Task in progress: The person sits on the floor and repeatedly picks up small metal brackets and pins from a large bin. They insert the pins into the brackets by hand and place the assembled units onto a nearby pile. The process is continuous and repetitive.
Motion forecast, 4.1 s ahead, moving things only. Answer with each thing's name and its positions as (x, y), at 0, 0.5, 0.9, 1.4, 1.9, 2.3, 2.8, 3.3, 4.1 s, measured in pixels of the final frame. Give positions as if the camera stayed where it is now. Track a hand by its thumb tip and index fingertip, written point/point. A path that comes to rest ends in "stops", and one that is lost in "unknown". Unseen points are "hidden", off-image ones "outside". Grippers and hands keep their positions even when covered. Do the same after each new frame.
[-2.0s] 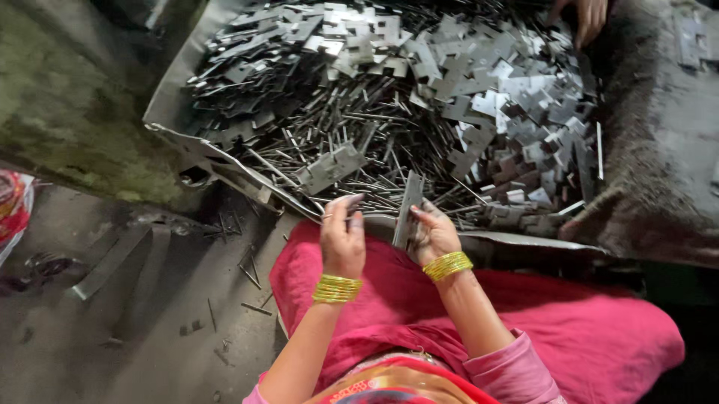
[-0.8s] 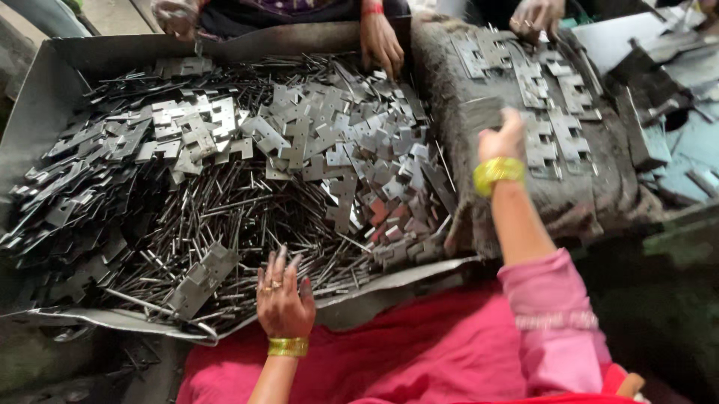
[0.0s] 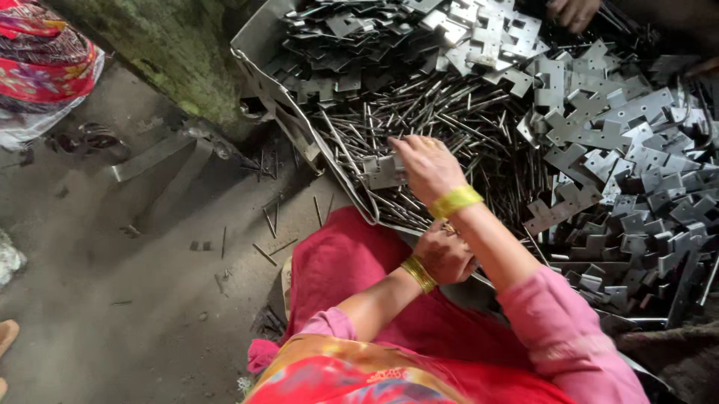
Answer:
notched steel hinge leaf: (388, 171) (392, 169) (512, 179) (614, 257) (566, 302) (539, 304) (546, 309) (545, 315) (539, 268)
steel hinge pin: hidden hidden hidden hidden hidden (569, 275) (525, 232) (557, 260) (504, 176)
left hand: (479, 259)/(481, 243) (479, 258)/(488, 236) (479, 259)/(486, 247) (488, 260)/(499, 249) (587, 268)/(598, 249) (574, 266)/(571, 258) (505, 195)/(506, 173) (545, 220)/(547, 184) (477, 146)/(471, 138)
right hand: (414, 168)/(399, 137) (405, 174)/(395, 147) (519, 179)/(525, 162) (633, 262)/(659, 243) (584, 314)/(601, 271) (553, 312)/(553, 274) (553, 315)/(561, 276) (554, 323)/(564, 278) (561, 269)/(555, 254)

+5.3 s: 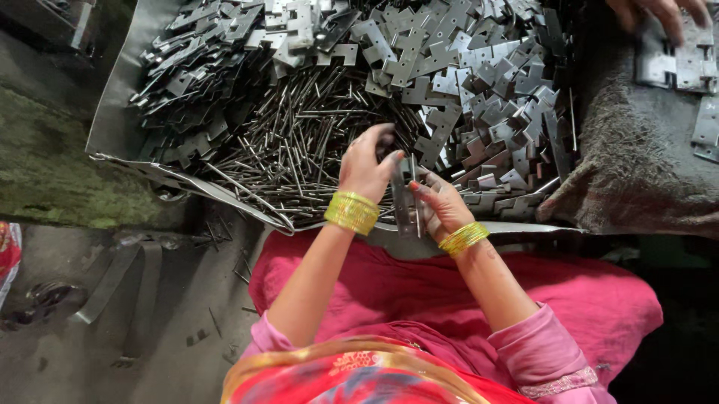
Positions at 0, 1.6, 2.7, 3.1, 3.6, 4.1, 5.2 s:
bunch of steel hinge leaves: hidden hidden (196, 84) (217, 111) (254, 139) (266, 130) (266, 130)
notched steel hinge leaf: hidden hidden hidden hidden hidden (407, 137) (546, 218)
left hand: (400, 156)/(387, 130) (395, 212)/(391, 209) (209, 93)/(193, 88) (239, 120)/(232, 113) (302, 161)/(300, 165) (368, 237)/(379, 235) (461, 149)/(445, 142)
right hand: (412, 184)/(408, 168) (572, 122)/(587, 106) (389, 203)/(396, 187) (379, 195)/(390, 184) (377, 190)/(390, 180) (405, 123)/(405, 123) (527, 186)/(519, 178)

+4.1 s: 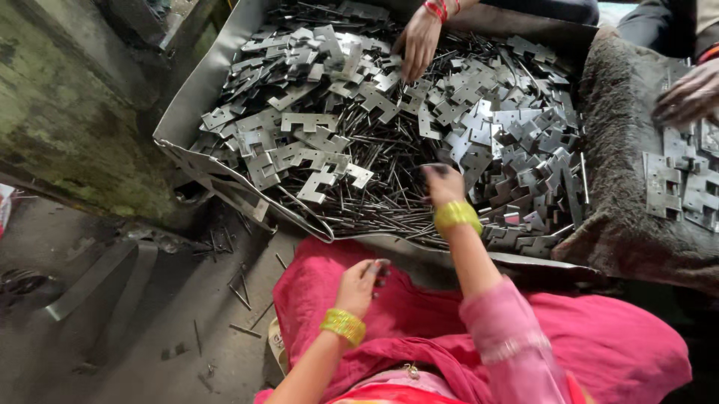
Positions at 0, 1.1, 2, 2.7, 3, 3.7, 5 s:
notched steel hinge leaf: (433, 174) (529, 255) (431, 248) (642, 196) (631, 172) (718, 145) (678, 184)
notched steel hinge leaf: hidden (468, 185) (434, 234) (652, 195) (641, 169) outside (684, 184)
notched steel hinge leaf: hidden hidden hidden (329, 191) (384, 187) (445, 203) (490, 165)
left hand: (377, 264)/(387, 264) (471, 196)/(456, 189) (414, 252)/(414, 239) (342, 196)/(341, 186) (384, 223)/(375, 195) (416, 223)/(422, 204) (418, 186)/(415, 182)
right hand: (425, 165)/(424, 166) (531, 236)/(524, 228) (448, 226)/(468, 200) (635, 210)/(655, 205) (630, 186)/(652, 179) outside (482, 180)/(493, 180)

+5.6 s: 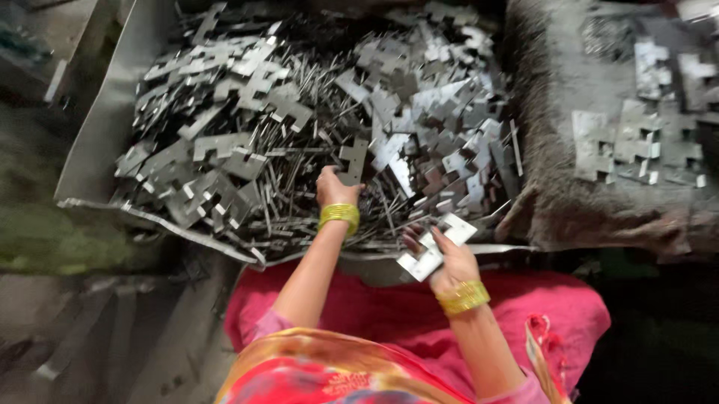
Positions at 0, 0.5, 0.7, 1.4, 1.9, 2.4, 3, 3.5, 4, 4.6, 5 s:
notched steel hinge leaf: (436, 247) (372, 249) (365, 255) (343, 272) (536, 152) (570, 111) (570, 111) (570, 111) hidden hidden hidden
notched steel hinge leaf: (353, 162) (347, 226) (365, 244) (344, 267) (541, 149) (574, 110) (574, 110) (574, 110) hidden hidden hidden
notched steel hinge leaf: hidden hidden hidden hidden (313, 189) (360, 220) (367, 194) (453, 221) (387, 240) (360, 282) (506, 153)
notched steel hinge leaf: hidden hidden hidden hidden hidden hidden hidden (374, 187) (369, 221) (356, 268) (510, 149)
notched steel hinge leaf: hidden hidden hidden hidden hidden (355, 252) (271, 242) (271, 242) (271, 242) (271, 242) (296, 232)
left hand: (363, 186)/(336, 169) (334, 238)/(328, 222) (352, 261)/(343, 244) (295, 232)/(282, 219) (304, 200)/(300, 189) (345, 214)/(342, 211) (262, 219)/(253, 219) (387, 186)/(372, 187) (363, 223)/(355, 210) (349, 266)/(353, 252) (289, 247)/(297, 218)
right hand: (435, 228)/(429, 224) (382, 223)/(365, 221) (372, 229)/(362, 221) (363, 275)/(362, 257) (529, 170)/(543, 159) (420, 187)/(419, 179) (381, 197)/(388, 196) (453, 199)/(444, 199) (402, 209)/(383, 208) (377, 253)/(379, 229) (511, 175)/(512, 169)

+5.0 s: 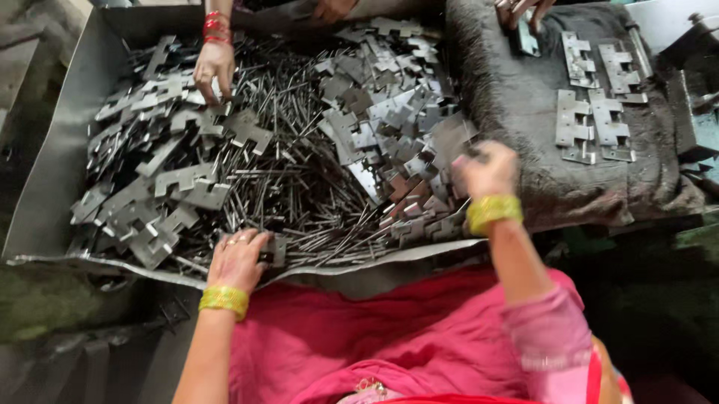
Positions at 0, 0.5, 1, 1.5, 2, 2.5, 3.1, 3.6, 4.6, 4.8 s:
notched steel hinge leaf: (453, 146) (505, 99) (505, 99) (505, 99) hidden hidden hidden hidden hidden hidden
notched steel hinge leaf: (456, 141) (508, 99) (508, 99) (508, 99) hidden hidden hidden hidden hidden hidden
notched steel hinge leaf: (258, 248) (252, 246) (325, 186) (328, 195) (467, 133) (408, 236) (282, 269) (354, 192) (496, 107) (496, 107)
notched steel hinge leaf: hidden hidden hidden hidden (380, 207) (343, 193) (280, 254) (358, 188) (499, 106) (499, 106)
notched steel hinge leaf: (183, 178) (183, 178) (183, 178) (183, 178) (183, 178) (183, 178) (183, 178) (185, 187) (268, 237) (278, 232)
notched steel hinge leaf: hidden hidden (198, 195) (198, 195) (198, 195) (198, 195) (198, 195) (217, 211) (260, 245) (193, 237)
steel hinge pin: hidden hidden hidden hidden (423, 131) (407, 219) (298, 236) hidden hidden hidden
left hand: (258, 264)/(263, 233) (256, 254)/(261, 252) (268, 254)/(268, 243) (294, 231)/(295, 224) (388, 219)/(384, 213) (339, 206)/(331, 200) (304, 256)/(299, 246) (245, 207)/(227, 201) (231, 228)/(225, 219) (199, 234)/(194, 232)
right hand: (464, 166)/(464, 160) (446, 131)/(453, 132) (330, 197)/(338, 194) (328, 189)/(330, 189) (454, 134)/(468, 126) (404, 213)/(396, 211) (302, 228)/(304, 216) (373, 207)/(382, 193) (326, 251)/(315, 256) (304, 251)/(286, 256)

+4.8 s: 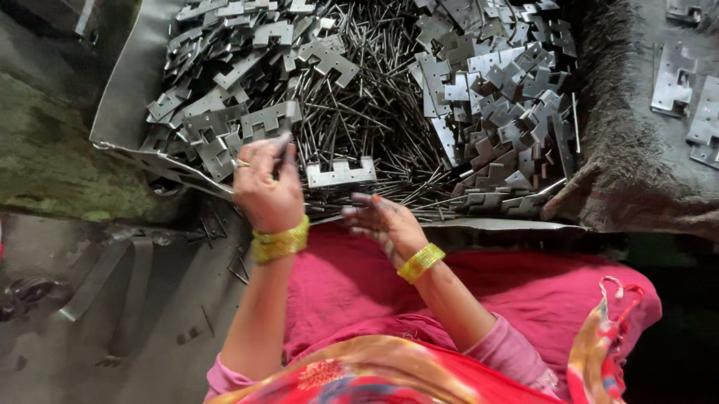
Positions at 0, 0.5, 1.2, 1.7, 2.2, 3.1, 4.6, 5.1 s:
notched steel hinge leaf: (340, 173) (340, 173) (340, 173) (340, 173) (340, 173) (340, 173) (457, 173) (667, 185)
notched steel hinge leaf: (281, 155) (433, 179) (613, 244) (566, 240) (536, 242) (480, 220) hidden hidden
notched steel hinge leaf: hidden hidden hidden (518, 144) (497, 164) (483, 213) hidden hidden
steel hinge pin: hidden hidden (622, 228) (576, 227) (539, 227) hidden hidden hidden
left hand: (291, 153)/(287, 150) (352, 202)/(353, 193) (511, 169)/(511, 169) (524, 169)/(522, 167) (484, 169)/(481, 156) (431, 197)/(425, 191) (354, 185)/(357, 184) (482, 206)/(480, 198)
right hand: (383, 196)/(362, 197) (431, 190)/(437, 181) (632, 220)/(614, 209) (585, 222)/(577, 213) (559, 219)/(542, 210) (509, 234)/(515, 217) (451, 175)/(454, 178) (677, 156)/(664, 148)

